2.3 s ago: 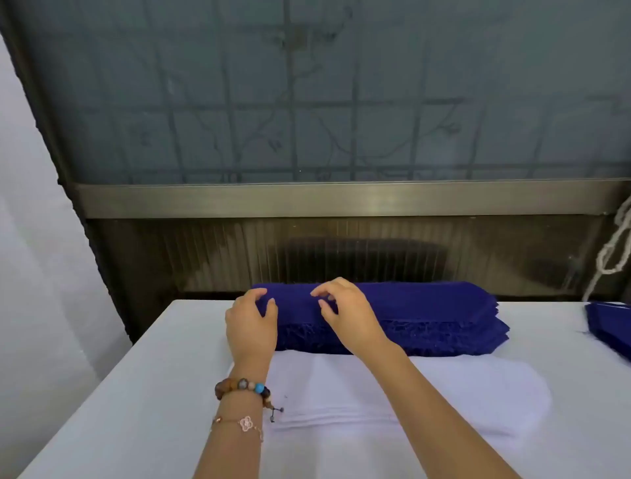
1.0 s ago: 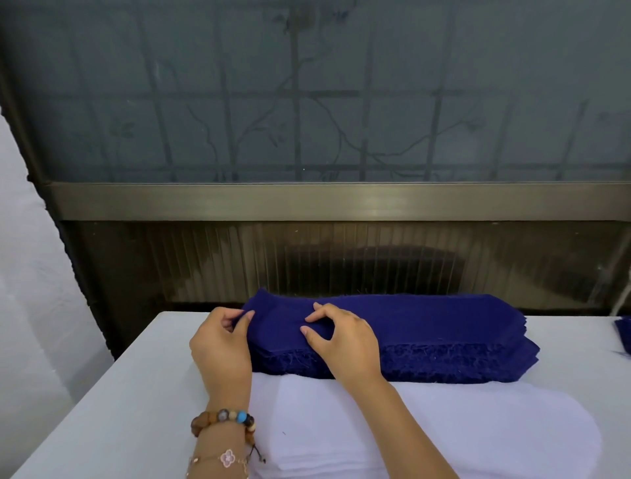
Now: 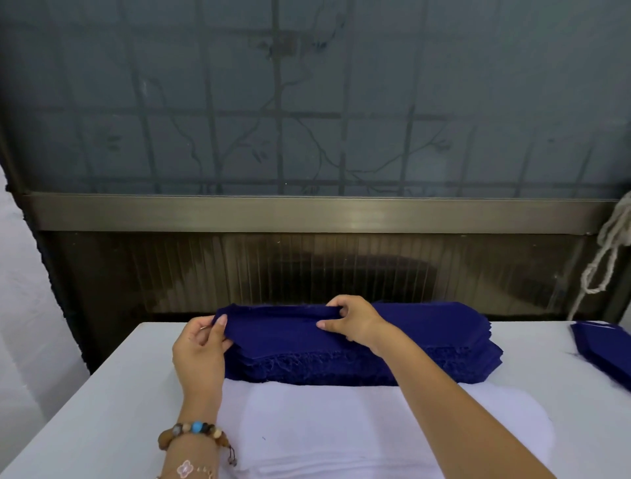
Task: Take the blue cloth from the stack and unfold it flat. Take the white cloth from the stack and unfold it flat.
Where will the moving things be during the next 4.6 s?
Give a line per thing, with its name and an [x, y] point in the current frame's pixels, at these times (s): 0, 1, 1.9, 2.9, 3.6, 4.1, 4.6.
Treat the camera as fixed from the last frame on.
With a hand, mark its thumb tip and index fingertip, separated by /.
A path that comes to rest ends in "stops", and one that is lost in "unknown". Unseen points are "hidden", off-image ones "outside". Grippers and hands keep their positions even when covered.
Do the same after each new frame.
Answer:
blue cloth strip: [357, 328] [344, 326] [371, 397] outside outside stops
left hand: [219, 319]/[221, 315] [223, 325]/[217, 318] [193, 392]/[193, 393] outside outside outside [278, 419]/[289, 424]
right hand: [316, 323]/[322, 311] [445, 312]/[464, 306] [533, 374]/[543, 376] outside outside outside [425, 420]/[423, 424]

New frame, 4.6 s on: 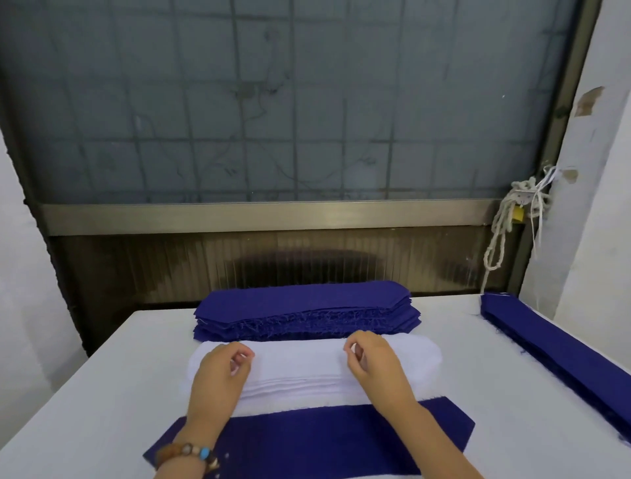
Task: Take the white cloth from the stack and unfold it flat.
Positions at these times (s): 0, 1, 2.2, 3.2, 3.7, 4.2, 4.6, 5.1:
white cloth strip: [314, 358] [318, 357] [316, 358] [317, 359] [315, 358] [317, 353] [316, 376] [316, 439]
left hand: [246, 360]/[254, 361] [219, 350]/[212, 334] [211, 352]/[221, 348] [223, 340]/[206, 328] [218, 344]/[216, 364] [213, 339]/[213, 338] [196, 373]/[193, 370] [198, 435]/[189, 441]
right hand: [348, 352]/[346, 354] [306, 355]/[307, 351] [343, 342]/[346, 337] [406, 337]/[414, 333] [403, 339]/[411, 338] [423, 333]/[424, 336] [429, 366]/[432, 371] [441, 406]/[444, 410]

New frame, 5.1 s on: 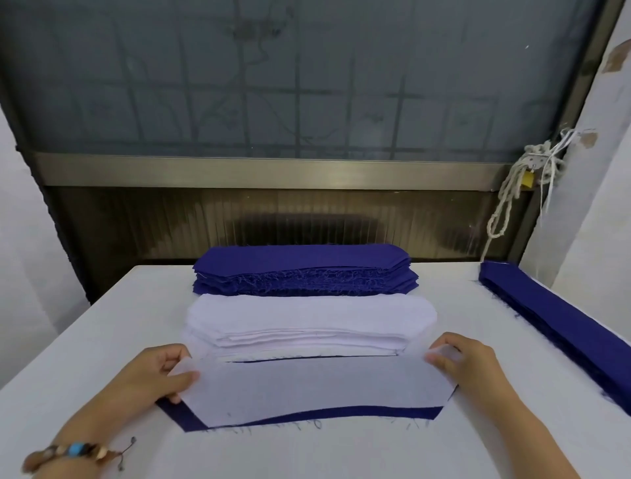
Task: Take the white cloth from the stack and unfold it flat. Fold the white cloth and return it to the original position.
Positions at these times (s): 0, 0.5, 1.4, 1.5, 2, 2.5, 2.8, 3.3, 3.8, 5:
white cloth strip: [310, 385] [305, 383] [296, 387] [296, 387] [305, 381] stops
left hand: [196, 377]/[187, 381] [190, 353]/[164, 374] [178, 358]/[167, 367] [177, 362]/[164, 373] [189, 360]/[172, 374] [176, 373]/[180, 365] [171, 372]/[183, 362] [178, 368]/[188, 362] [210, 367]/[197, 372] [241, 306]/[222, 292]
right hand: [431, 360]/[434, 363] [425, 354]/[433, 360] [420, 362]/[443, 368] [419, 365]/[439, 370] [421, 356]/[435, 359] [434, 357]/[425, 345] [437, 353]/[429, 351] [437, 355]/[422, 351] [409, 362]/[416, 368] [327, 309]/[328, 298]

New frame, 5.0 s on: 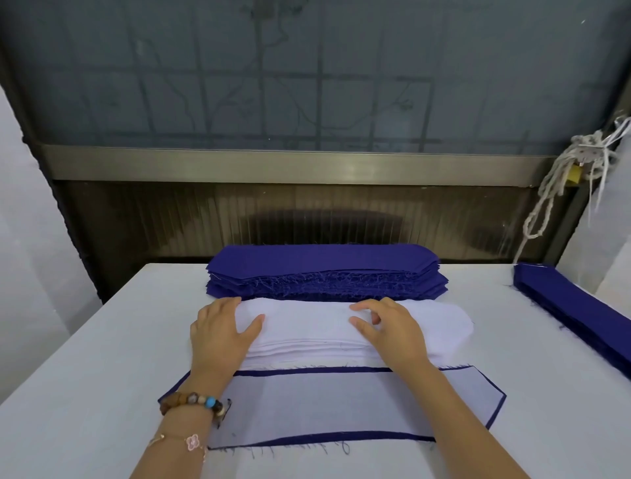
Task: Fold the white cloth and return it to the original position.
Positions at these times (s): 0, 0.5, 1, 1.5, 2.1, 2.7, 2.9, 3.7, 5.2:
left hand: [258, 311]/[237, 295] [260, 313]/[234, 293] [260, 311]/[248, 320] [239, 304]/[238, 295] [219, 302]/[222, 299] [216, 301]/[210, 292] [219, 301]/[218, 283] [219, 299]/[229, 297] [226, 304]/[231, 297]
right hand: [351, 316]/[351, 304] [353, 316]/[352, 304] [354, 316]/[353, 306] [354, 315]/[353, 305] [352, 317]/[366, 271] [352, 316]/[356, 286] [353, 314]/[353, 278] [280, 315]/[283, 302] [452, 314]/[450, 311]

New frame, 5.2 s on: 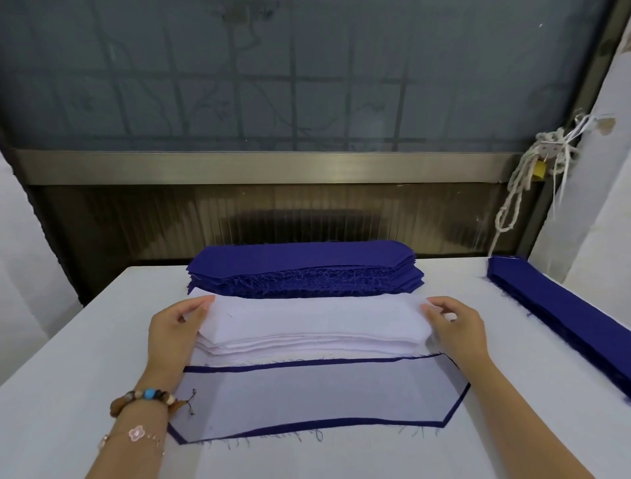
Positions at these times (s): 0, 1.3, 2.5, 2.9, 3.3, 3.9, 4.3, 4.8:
white cloth strip: [315, 316] [308, 374] [309, 381] [307, 388] [308, 391] [312, 392] [318, 385] [318, 385]
left hand: [205, 303]/[210, 296] [195, 358]/[189, 355] [191, 356]/[171, 374] [195, 377]/[185, 366] [189, 372]/[186, 359] [175, 383]/[181, 376] [184, 370]/[187, 366] [211, 391]/[187, 388]
right hand: [425, 305]/[423, 303] [437, 352]/[438, 358] [433, 357]/[443, 365] [429, 369]/[433, 355] [433, 360]/[436, 349] [442, 362]/[438, 353] [441, 352]/[440, 350] [409, 379]/[426, 374]

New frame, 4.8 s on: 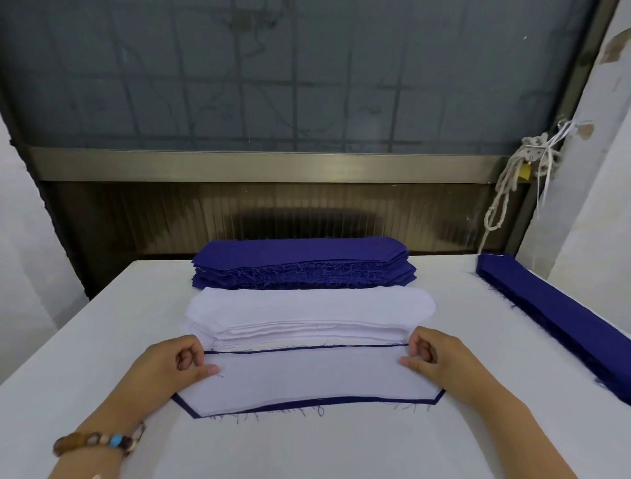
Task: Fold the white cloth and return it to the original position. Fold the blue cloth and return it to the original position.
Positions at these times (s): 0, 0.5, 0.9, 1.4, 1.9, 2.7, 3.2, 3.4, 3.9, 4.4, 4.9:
left hand: [217, 372]/[195, 369] [212, 330]/[200, 344] [237, 275]/[246, 255] [255, 253]/[255, 255] [249, 256]/[230, 243] [202, 253]/[199, 252] [189, 250]/[191, 250] [196, 253]/[200, 254] [191, 241]/[186, 236] [199, 248]/[199, 239] [197, 251]/[196, 244]
right hand: [401, 362]/[416, 358] [400, 330]/[406, 342] [341, 272]/[333, 246] [311, 251]/[309, 253] [299, 252]/[305, 237] [294, 255]/[301, 242] [294, 256]/[301, 242] [294, 256]/[301, 242] [295, 256]/[301, 242] [293, 260]/[305, 222] [332, 248]/[339, 239]

